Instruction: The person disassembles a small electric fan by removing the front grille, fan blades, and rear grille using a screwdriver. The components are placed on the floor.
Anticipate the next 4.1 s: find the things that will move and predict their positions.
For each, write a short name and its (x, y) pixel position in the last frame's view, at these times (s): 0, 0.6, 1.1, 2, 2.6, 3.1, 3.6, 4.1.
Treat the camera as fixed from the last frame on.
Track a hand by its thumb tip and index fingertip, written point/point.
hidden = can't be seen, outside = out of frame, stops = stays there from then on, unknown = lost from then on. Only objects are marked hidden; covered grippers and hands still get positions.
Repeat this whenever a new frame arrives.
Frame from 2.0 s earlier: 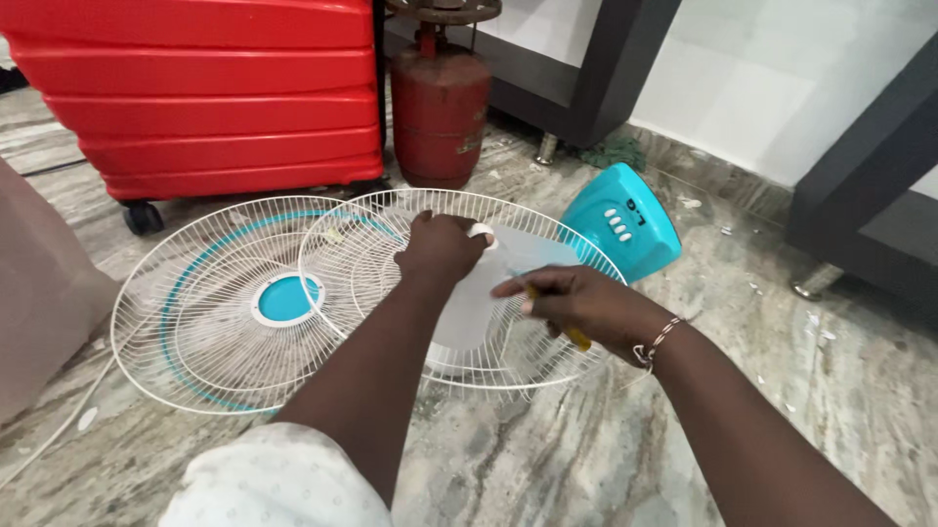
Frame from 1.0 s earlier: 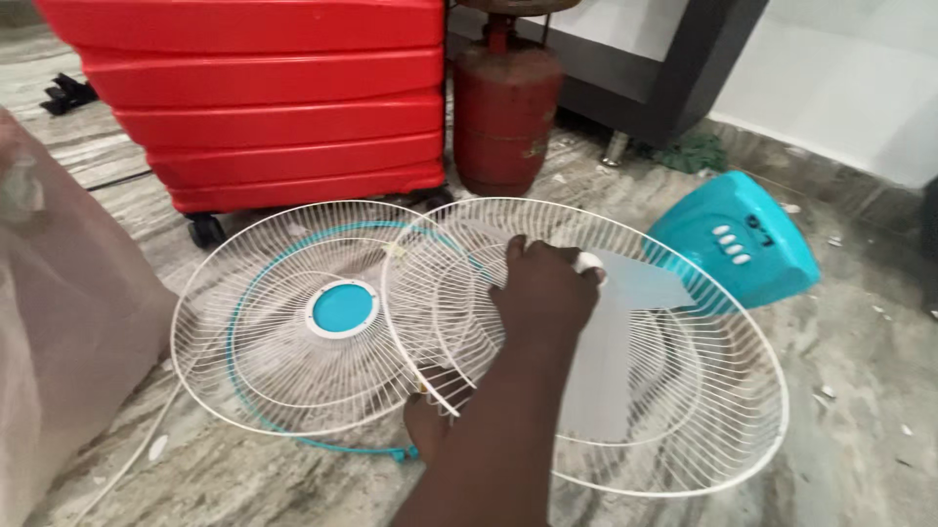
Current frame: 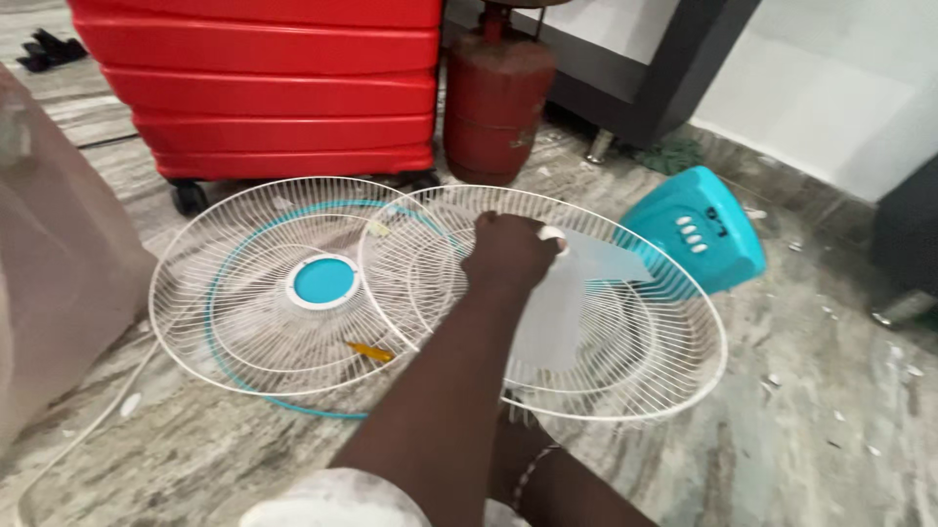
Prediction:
white blade cap: (553, 237) (552, 240) (551, 238) (578, 253) (561, 255) (571, 259) (562, 250) (570, 261)
translucent three-blade fan rotor: (561, 271) (561, 271) (541, 287) (561, 296) (555, 286) (557, 293) (556, 297) (562, 286)
left hand: (563, 245)/(545, 234) (557, 249)/(540, 229) (565, 251)/(552, 224) (581, 255)/(544, 241) (568, 255)/(574, 239) (575, 257)/(575, 236) (580, 278)/(579, 246) (592, 310)/(540, 232)
right hand: (442, 425)/(446, 425) (569, 248)/(579, 232) (533, 283)/(551, 241) (546, 281)/(575, 256) (539, 284)/(576, 273) (537, 285)/(588, 263) (562, 287)/(578, 274) (572, 255)/(577, 250)

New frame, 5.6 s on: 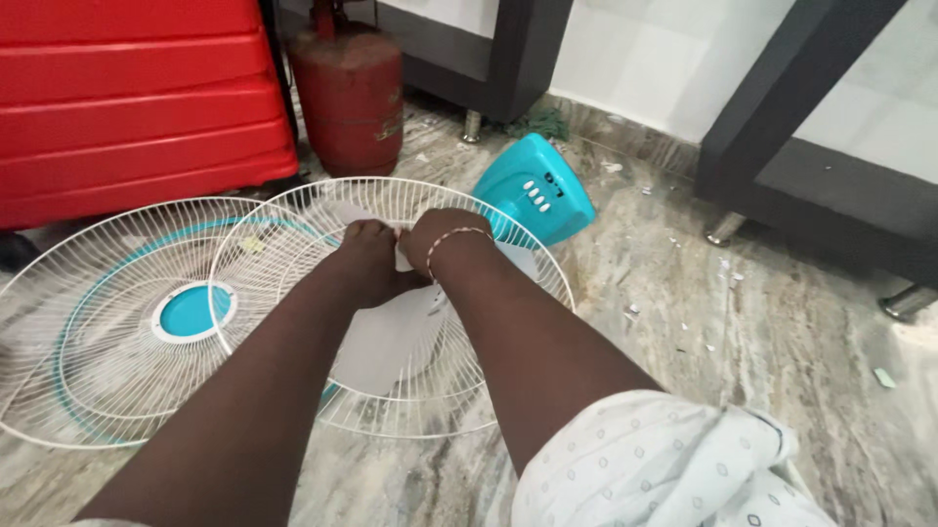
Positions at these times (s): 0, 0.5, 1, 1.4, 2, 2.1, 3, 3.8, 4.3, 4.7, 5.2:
white blade cap: hidden (408, 252) (406, 248) (404, 245) (404, 246) (404, 244) (408, 245) (399, 241) (408, 242) (398, 236) (295, 195)
left hand: (428, 286)/(395, 240) (432, 291)/(393, 239) (432, 298)/(395, 231) (433, 290)/(381, 241) (430, 292)/(381, 241) (431, 289)/(379, 237) (431, 287)/(377, 234) (432, 286)/(378, 233) (425, 274)/(397, 220) (408, 263)/(400, 245) (298, 211)/(291, 234)
right hand: (400, 234)/(429, 242) (402, 252)/(415, 232) (403, 233)/(428, 246) (412, 259)/(415, 238) (393, 264)/(406, 241) (417, 259)/(405, 241) (444, 266)/(429, 244) (446, 264)/(436, 250) (422, 262)/(405, 231) (409, 249)/(406, 243) (397, 249)/(403, 243)

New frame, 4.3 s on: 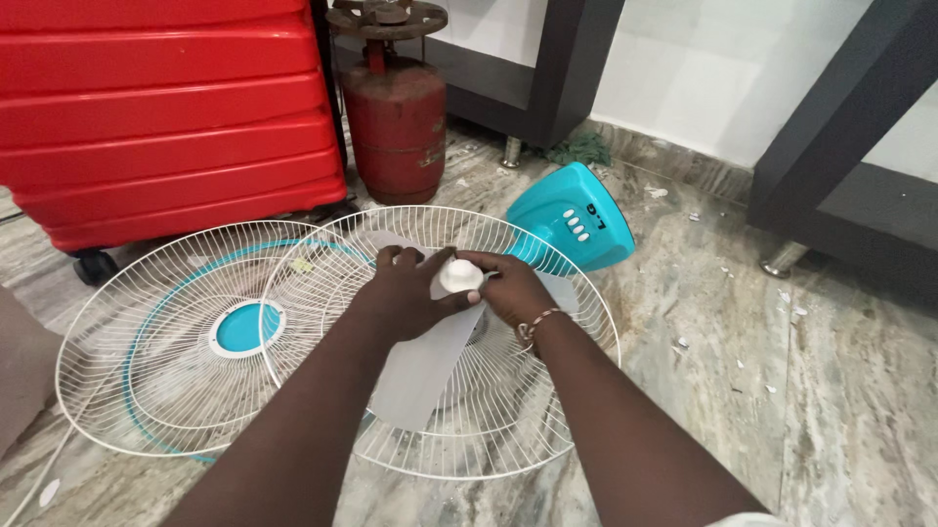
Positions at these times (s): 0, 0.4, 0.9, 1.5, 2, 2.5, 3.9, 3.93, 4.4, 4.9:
white blade cap: (460, 274) (450, 268) (355, 231) (265, 375) (259, 376) (252, 377) stops
left hand: (476, 306)/(448, 250) (459, 294)/(450, 274) (356, 244)/(348, 264) (272, 376)/(283, 404) (263, 269)/(261, 281) (450, 299)/(419, 260) (416, 338)/(414, 309) (416, 338)/(415, 309) (411, 338)/(415, 317) (418, 344)/(413, 306)
right hand: (472, 292)/(456, 260) (459, 279)/(456, 272) (448, 279)/(453, 273) (446, 276)/(449, 274) (451, 276)/(452, 275) (447, 279)/(448, 278) (491, 327)/(464, 279) (487, 325)/(465, 278) (491, 304)/(463, 264) (487, 302)/(462, 273)

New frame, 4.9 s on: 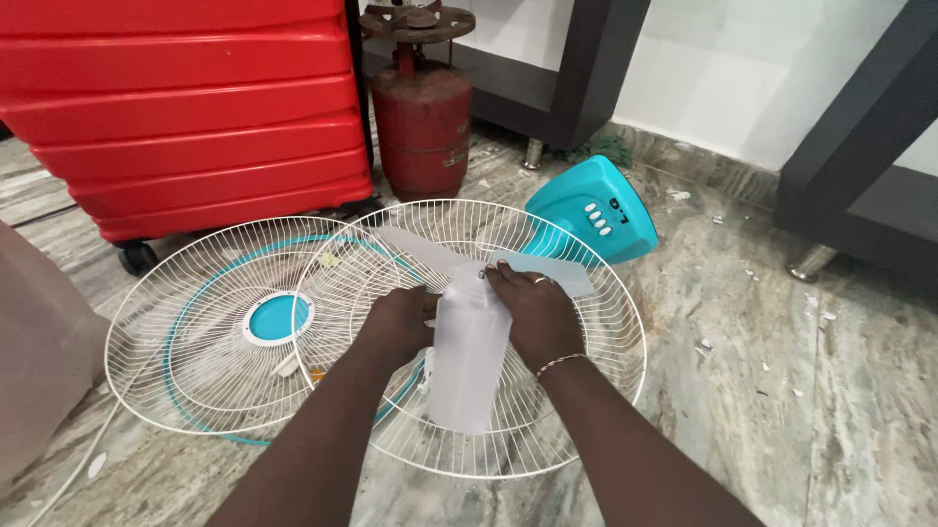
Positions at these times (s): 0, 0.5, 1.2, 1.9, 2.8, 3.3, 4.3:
translucent three-blade fan rotor: (476, 285) (476, 282) (482, 280) (485, 280) (493, 249) (403, 229) (234, 356)
left hand: (445, 338)/(440, 301) (447, 339)/(439, 283) (442, 325)/(450, 284) (454, 310)/(463, 287) (476, 262)/(478, 258) (392, 247)/(395, 245) (233, 378)/(242, 368)
right hand: (515, 298)/(490, 269) (513, 289)/(505, 261) (506, 343)/(500, 313) (494, 331)/(494, 321) (472, 322)/(476, 277) (470, 312)/(485, 299) (466, 301)/(481, 291)

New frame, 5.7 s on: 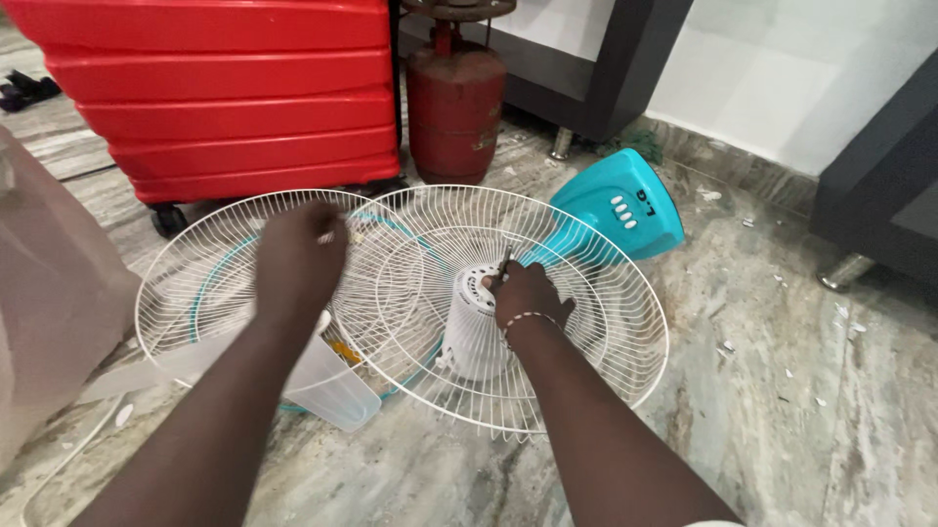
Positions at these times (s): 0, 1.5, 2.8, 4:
left hand: (342, 220)/(343, 217) (471, 299)/(474, 272) (475, 296)/(469, 284) (465, 292)/(484, 260)
right hand: (484, 279)/(504, 273) (526, 285)/(520, 278) (511, 296)/(510, 274) (514, 286)/(513, 279)

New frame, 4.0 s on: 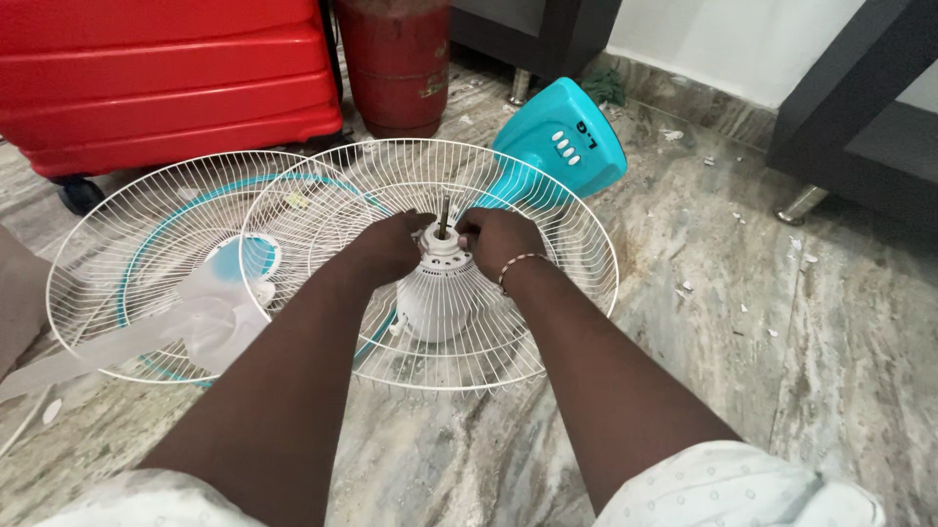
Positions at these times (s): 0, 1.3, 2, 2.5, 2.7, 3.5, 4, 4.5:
left hand: (414, 249)/(432, 214) (419, 257)/(417, 245) (426, 253)/(435, 223) (421, 250)/(417, 234) (413, 247)/(424, 205) (421, 251)/(419, 230) stops
right hand: (461, 239)/(461, 232) (467, 239)/(450, 229) (429, 255)/(464, 245) (465, 244)/(475, 219) (473, 226)/(470, 218) (462, 244)/(466, 231) (461, 241)/(466, 228) (467, 232)/(465, 221)

